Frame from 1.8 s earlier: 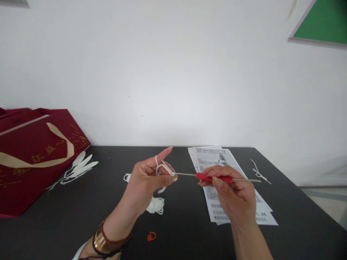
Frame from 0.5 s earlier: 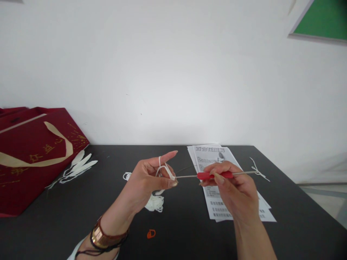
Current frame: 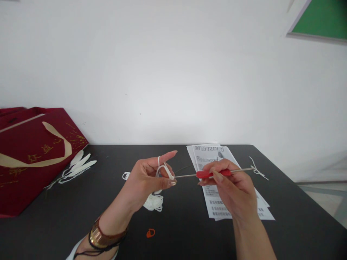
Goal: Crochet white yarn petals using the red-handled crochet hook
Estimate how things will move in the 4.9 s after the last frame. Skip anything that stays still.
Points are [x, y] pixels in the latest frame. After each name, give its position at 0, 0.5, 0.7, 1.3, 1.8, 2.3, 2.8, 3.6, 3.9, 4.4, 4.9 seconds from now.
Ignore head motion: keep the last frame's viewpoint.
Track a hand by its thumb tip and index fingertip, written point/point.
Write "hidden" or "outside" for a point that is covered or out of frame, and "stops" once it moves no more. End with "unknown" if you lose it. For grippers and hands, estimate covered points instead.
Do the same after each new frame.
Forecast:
red-handled crochet hook: [214, 173] [215, 173] [213, 170] [213, 169] [214, 170] [209, 170] [200, 167] [198, 167] [197, 167] [198, 179] [204, 170]
white crocheted petal with working yarn: [166, 182] [167, 182] [169, 182] [173, 182] [173, 184] [173, 184] [175, 178] [177, 178] [179, 178] [172, 177] [169, 178]
left hand: [178, 182]/[177, 154] [179, 184]/[179, 156] [180, 182]/[180, 157] [183, 177]/[178, 153] [184, 179]/[179, 153] [183, 179]/[178, 153] [182, 169]/[174, 150] [182, 169]/[175, 148] [182, 167]/[170, 148] [178, 167]/[174, 148] [174, 166]/[169, 144]
right hand: [214, 171]/[214, 172] [216, 170]/[214, 173] [217, 165]/[215, 170] [217, 162]/[217, 170] [217, 163]/[218, 170] [212, 164]/[213, 170] [204, 162]/[199, 163] [201, 163]/[197, 164] [197, 163]/[193, 163] [191, 178]/[188, 172] [205, 169]/[201, 167]

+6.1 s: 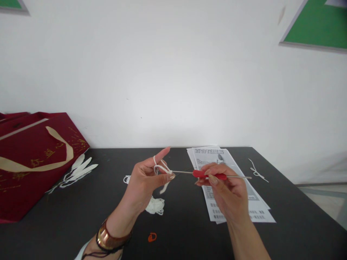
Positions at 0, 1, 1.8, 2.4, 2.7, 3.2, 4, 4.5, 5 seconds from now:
red-handled crochet hook: [209, 175] [211, 173] [200, 169] [206, 169] [206, 170] [205, 171] [205, 171] [201, 170] [197, 170]
white crocheted petal with working yarn: [166, 184] [165, 184] [173, 185] [173, 188] [172, 188] [167, 187] [167, 187] [167, 185] [176, 184]
left hand: [175, 174]/[170, 149] [175, 176]/[171, 155] [181, 176]/[178, 159] [179, 176]/[181, 167] [177, 175]/[182, 167] [175, 172]/[181, 164] [175, 173]/[180, 165] [174, 170]/[185, 163] [181, 177]/[182, 161]
right hand: [211, 177]/[211, 174] [213, 172]/[211, 171] [203, 163]/[200, 167] [209, 162]/[207, 167] [210, 162]/[208, 168] [209, 163]/[207, 168] [209, 164]/[207, 169] [205, 163]/[202, 168] [201, 165]/[197, 168]

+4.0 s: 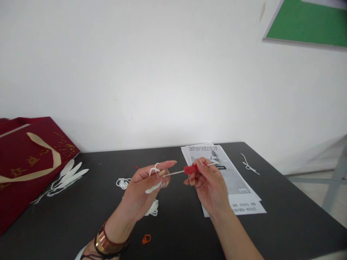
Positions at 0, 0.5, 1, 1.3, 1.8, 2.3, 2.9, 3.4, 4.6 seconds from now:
red-handled crochet hook: [194, 168] [190, 168] [187, 168] [188, 167] [181, 170] [183, 170] [180, 169] [180, 169] hidden
white crocheted petal with working yarn: [155, 187] [156, 185] [165, 183] [166, 186] [165, 186] [170, 186] [166, 181] [170, 184] [166, 181]
left hand: [164, 173]/[169, 164] [163, 169]/[174, 161] [170, 176]/[172, 160] [172, 178]/[173, 164] [170, 177]/[167, 153] [174, 176]/[169, 151] [172, 172]/[172, 158] [173, 174]/[169, 154] [169, 170]/[163, 152]
right hand: [198, 161]/[196, 166] [194, 161]/[192, 166] [191, 162]/[187, 166] [192, 162]/[188, 164] [184, 165]/[180, 168] [186, 164]/[182, 167] [184, 164]/[179, 167] [184, 164]/[179, 166] [161, 188]/[163, 195]

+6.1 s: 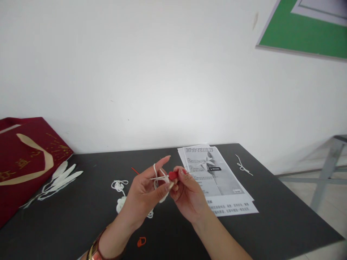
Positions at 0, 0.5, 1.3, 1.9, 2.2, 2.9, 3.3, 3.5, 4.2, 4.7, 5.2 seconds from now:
red-handled crochet hook: [175, 175] [176, 174] [179, 170] [182, 169] [182, 170] [182, 186] [178, 176] [178, 174] [193, 169] [201, 174] [184, 170]
white crocheted petal with working yarn: [167, 191] [165, 191] [161, 187] [161, 186] [161, 187] [160, 183] [159, 189] [159, 193] [161, 198] [163, 201] [163, 194]
left hand: [173, 180]/[168, 157] [169, 178]/[164, 156] [164, 173]/[159, 152] [164, 173]/[157, 151] [164, 173]/[152, 148] [163, 172]/[147, 146] [164, 176]/[152, 145] [164, 176]/[154, 146] [167, 182]/[159, 149] [169, 186]/[164, 154] [167, 178]/[156, 148]
right hand: [179, 169]/[175, 170] [180, 169]/[176, 168] [182, 166]/[178, 167] [184, 165]/[180, 166] [183, 165]/[180, 166] [177, 184]/[171, 178] [178, 176]/[174, 173] [181, 172]/[176, 169] [195, 164]/[190, 168] [202, 172]/[198, 175] [187, 166]/[181, 166]

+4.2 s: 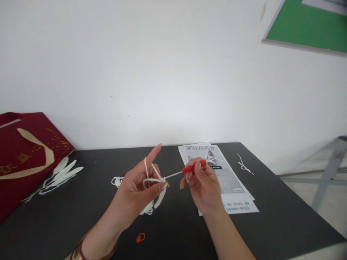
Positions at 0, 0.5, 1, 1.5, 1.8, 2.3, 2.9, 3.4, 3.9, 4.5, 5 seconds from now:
red-handled crochet hook: [194, 167] [202, 172] [185, 168] [183, 171] [186, 170] [191, 169] [202, 171] [203, 175] stops
left hand: [167, 179]/[159, 146] [170, 183]/[164, 151] [167, 175]/[157, 145] [168, 177]/[159, 147] [169, 178]/[158, 148] [171, 180]/[161, 148] [170, 183]/[163, 152] [171, 180]/[162, 152] stops
right hand: [196, 162]/[191, 165] [203, 169]/[199, 173] [187, 164]/[182, 164] [183, 168]/[182, 167] [185, 167]/[185, 168] [190, 167]/[191, 168] [198, 171]/[199, 171] [198, 176]/[198, 175] [198, 176]/[199, 175] [197, 177]/[197, 177] [196, 178]/[196, 177]

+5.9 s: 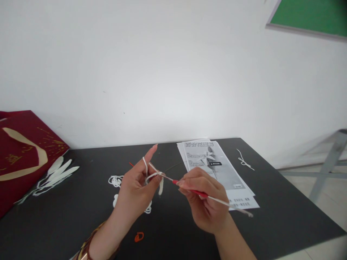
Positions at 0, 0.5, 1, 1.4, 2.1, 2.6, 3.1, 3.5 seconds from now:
red-handled crochet hook: [191, 190] [178, 194] [175, 190] [179, 181] [182, 176] [179, 177] [177, 197] [189, 189]
white crocheted petal with working yarn: [161, 185] [162, 170] [159, 171] [160, 170] [162, 168] [160, 170] stops
left hand: [164, 173]/[154, 146] [166, 171]/[155, 146] [158, 162]/[152, 143] [155, 162]/[148, 141] [158, 163]/[149, 141] [157, 167]/[151, 143] [157, 168]/[145, 139] [158, 168]/[150, 140]
right hand: [184, 189]/[179, 189] [174, 190]/[162, 186] [172, 188]/[161, 184] [173, 179]/[168, 176] [176, 174]/[173, 172] [175, 177]/[172, 174] [173, 194]/[162, 187] [183, 187]/[175, 184]

